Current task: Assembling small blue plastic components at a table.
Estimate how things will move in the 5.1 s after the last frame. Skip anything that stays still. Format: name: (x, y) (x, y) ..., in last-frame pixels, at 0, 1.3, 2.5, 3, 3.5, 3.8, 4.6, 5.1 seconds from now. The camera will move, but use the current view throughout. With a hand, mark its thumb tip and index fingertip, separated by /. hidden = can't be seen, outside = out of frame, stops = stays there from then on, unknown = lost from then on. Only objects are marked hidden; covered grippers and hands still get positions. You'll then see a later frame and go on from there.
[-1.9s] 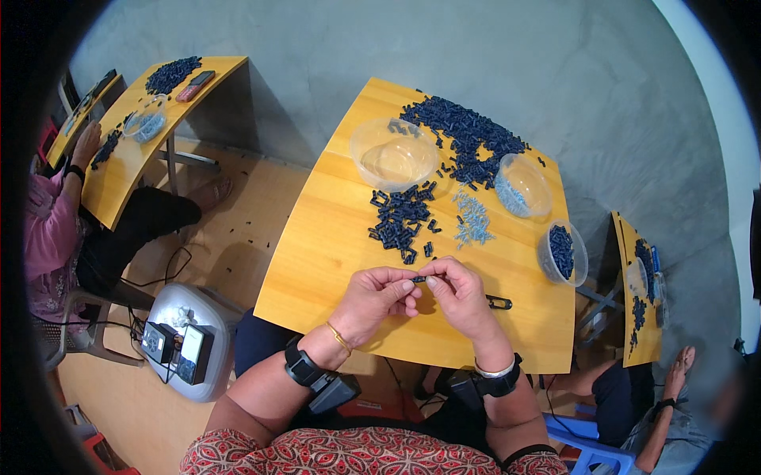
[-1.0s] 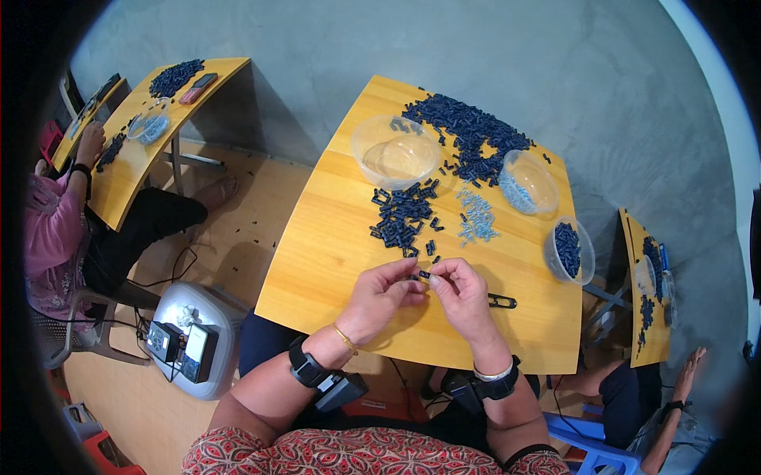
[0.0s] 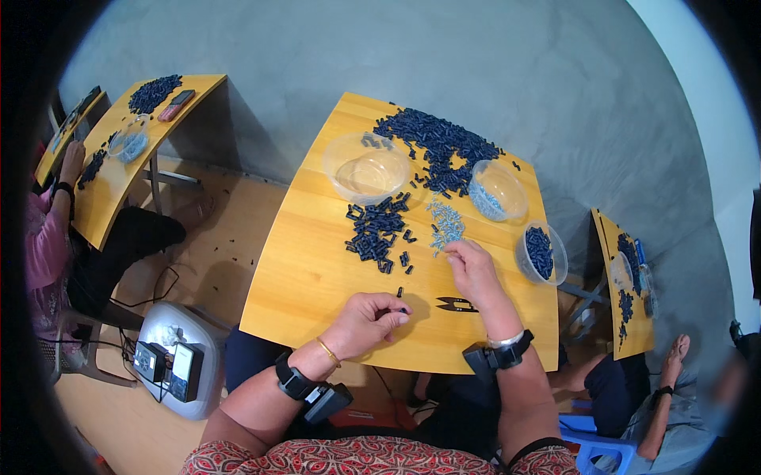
dark blue plastic tube piece: (403, 311) (391, 293) (391, 293) (390, 292) (387, 293) (381, 286) (357, 264) (357, 269)
tiny light blue insert: hidden (429, 282) (400, 295) (399, 294) (397, 294) (407, 287) (429, 273) (430, 274)
left hand: (402, 320)/(406, 317) (389, 303)/(397, 293) (391, 305)/(394, 296) (391, 301)/(395, 295) (388, 300)/(392, 294) (379, 294)/(381, 289) (353, 270)/(359, 265) (359, 274)/(365, 270)
right hand: (452, 259)/(450, 253) (431, 284)/(424, 276) (402, 296)/(407, 293) (402, 297)/(404, 293) (401, 299)/(402, 294) (450, 275)/(453, 271) (440, 278)/(439, 268) (440, 278)/(436, 270)

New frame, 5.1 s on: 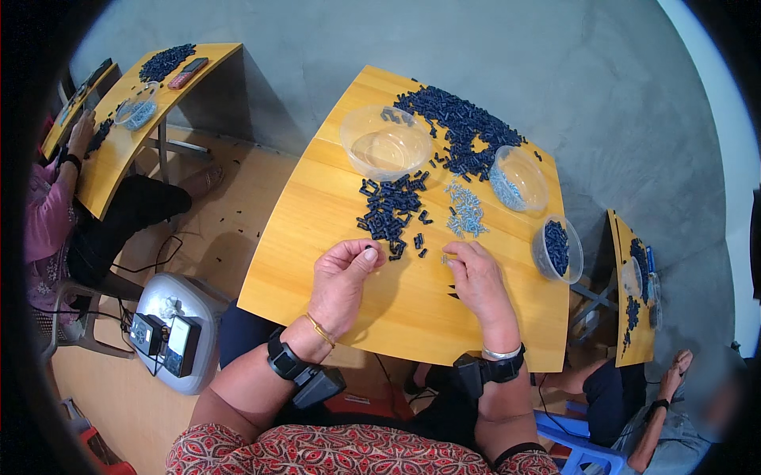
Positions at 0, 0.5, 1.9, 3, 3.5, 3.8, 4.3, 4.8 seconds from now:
dark blue plastic tube piece: (369, 247) (373, 247) (382, 255) (387, 257) (401, 272) (403, 274) (403, 273) (397, 270)
tiny light blue insert: (445, 259) (437, 261) (450, 261) hidden (429, 264) (423, 272) (413, 278) (406, 282)
left hand: (371, 253)/(377, 250) (372, 254)/(378, 248) (380, 261)/(387, 255) (386, 265)/(392, 261) (399, 281)/(408, 273) (400, 283)/(405, 273) (400, 283)/(402, 274) (397, 281)/(397, 271)
right hand: (454, 264)/(451, 255) (443, 265)/(444, 255) (455, 264)/(452, 259) (447, 259)/(447, 258) (433, 266)/(428, 264) (429, 276)/(426, 267) (416, 280)/(417, 275) (409, 283)/(409, 277)

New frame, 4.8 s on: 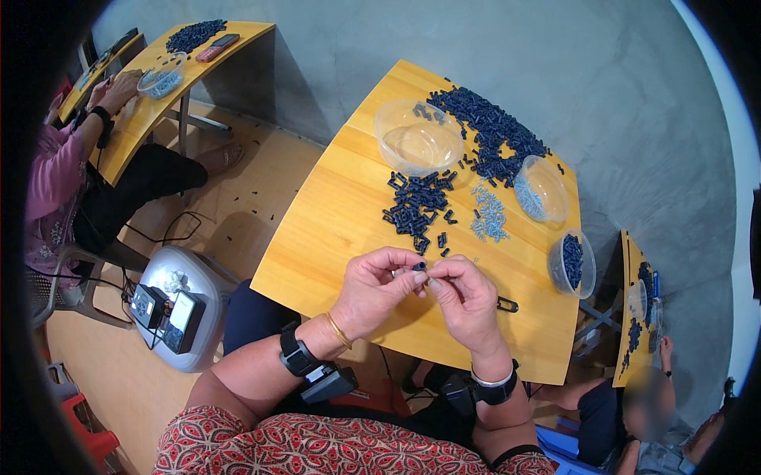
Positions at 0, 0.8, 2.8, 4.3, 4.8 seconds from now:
tiny light blue insert: (427, 280) (447, 277) (434, 275) hidden hidden
dark blue plastic cap piece: hidden hidden hidden (440, 266) (436, 283)
left hand: (418, 278)/(419, 268) (421, 290)/(427, 280) (417, 276)/(428, 273) (404, 268)/(414, 266) (417, 281)/(427, 277)
right hand: (431, 282)/(431, 275) (450, 274)/(453, 271) (442, 283)/(441, 276) (443, 273)/(444, 268) (442, 288)/(440, 281)

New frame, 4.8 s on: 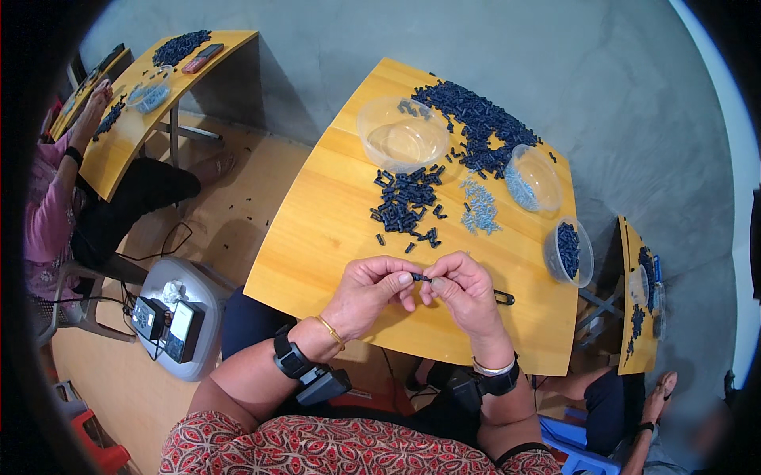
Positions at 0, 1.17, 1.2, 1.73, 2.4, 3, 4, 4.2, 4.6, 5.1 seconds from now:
dark blue plastic tube piece: (417, 277) (416, 287) (416, 290) (415, 285) (415, 276) (421, 293) hidden hidden (419, 286) (435, 329)
left hand: (407, 278)/(418, 274) (408, 285)/(417, 287) (409, 285)/(417, 288) (409, 284)/(419, 282) (406, 280)/(414, 273) (415, 298)/(417, 290) (405, 301)/(406, 301) (402, 298)/(402, 299) (413, 290)/(413, 288) (423, 330)/(433, 334)
right hand: (433, 283)/(431, 276) (425, 295)/(426, 293) (425, 296)/(426, 294) (422, 292)/(423, 289) (430, 289)/(433, 284) (424, 301)/(427, 300) (421, 278)/(420, 280) (419, 275)/(420, 278) (431, 266)/(428, 262) (440, 336)/(448, 329)

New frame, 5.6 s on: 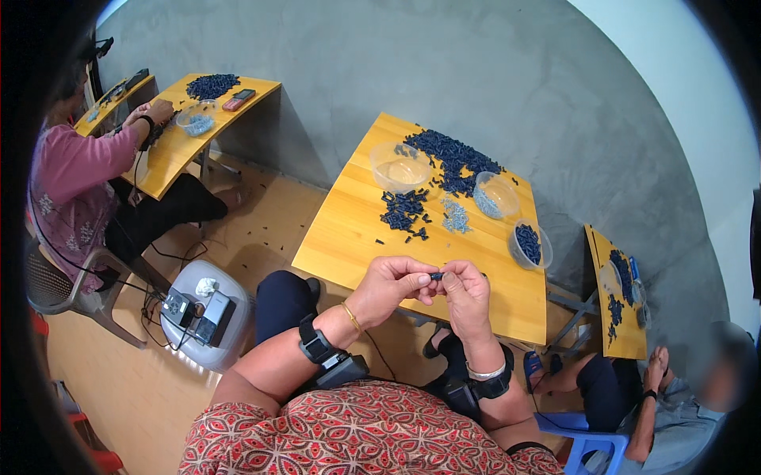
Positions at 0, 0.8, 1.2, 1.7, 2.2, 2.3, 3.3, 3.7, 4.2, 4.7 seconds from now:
black thread snips: (465, 266) (465, 266) (461, 271) (458, 278) (448, 292) (447, 292) (441, 290) hidden hidden hidden
dark blue plastic tube piece: (435, 277) (421, 270) (420, 268) (419, 268) (423, 268) (425, 269) (428, 274) (433, 280) (437, 294) (437, 279)
left hand: (425, 279)/(434, 275) (413, 273)/(422, 274) (410, 266)/(422, 276) (409, 268)/(421, 277) (411, 270)/(421, 271) (413, 271)/(424, 272) (421, 281)/(424, 280) (425, 277)/(430, 296) (430, 287)/(433, 309) (432, 283)/(440, 281)
right hand: (444, 276)/(440, 273) (443, 271)/(445, 263) (460, 283)/(467, 274) (454, 289)/(452, 269) (444, 301)/(438, 274) (444, 301)/(438, 273) (443, 300)/(436, 269) (450, 300)/(443, 274) (462, 307)/(447, 288) (460, 300)/(451, 271)

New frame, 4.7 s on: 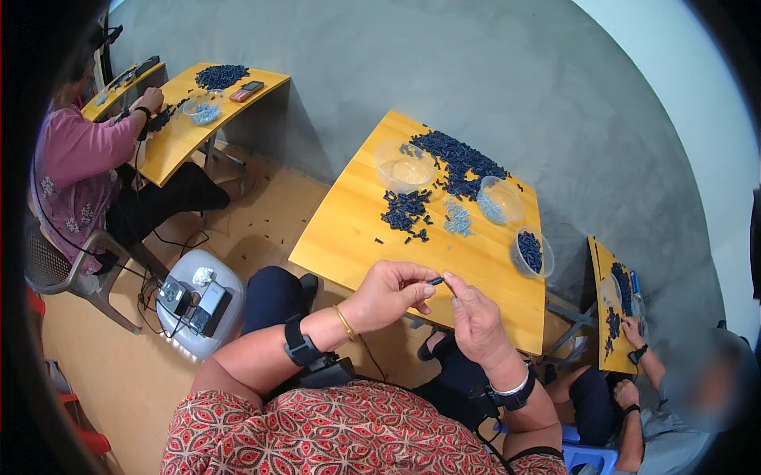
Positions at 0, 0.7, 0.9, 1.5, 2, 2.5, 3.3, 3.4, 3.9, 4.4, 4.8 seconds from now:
dark blue plastic tube piece: (435, 281) (419, 275) (418, 280) (416, 275) hidden hidden hidden hidden hidden hidden hidden
dark blue plastic tube piece: (379, 241) (379, 241) (379, 241) (379, 241) (379, 241) (379, 241) (379, 241) (379, 241) (379, 241) (393, 228) (397, 230)
left hand: (430, 286)/(438, 284) (408, 274)/(421, 276) (407, 277)/(417, 280) (416, 283)/(420, 284) (406, 291)/(406, 289) (404, 287)/(403, 289) (412, 289)/(414, 296) (404, 274)/(406, 277) (365, 248)/(362, 243) (392, 237)/(388, 232) (393, 244)/(392, 232)
right hand: (457, 304)/(449, 275) (459, 282)/(460, 264) (439, 282)/(442, 271) (422, 290)/(423, 286) (419, 276)/(418, 269) (409, 276)/(411, 279) (444, 296)/(442, 290) (506, 274)/(503, 269) (435, 246)/(432, 238) (425, 240)/(419, 231) (424, 239)/(425, 234)

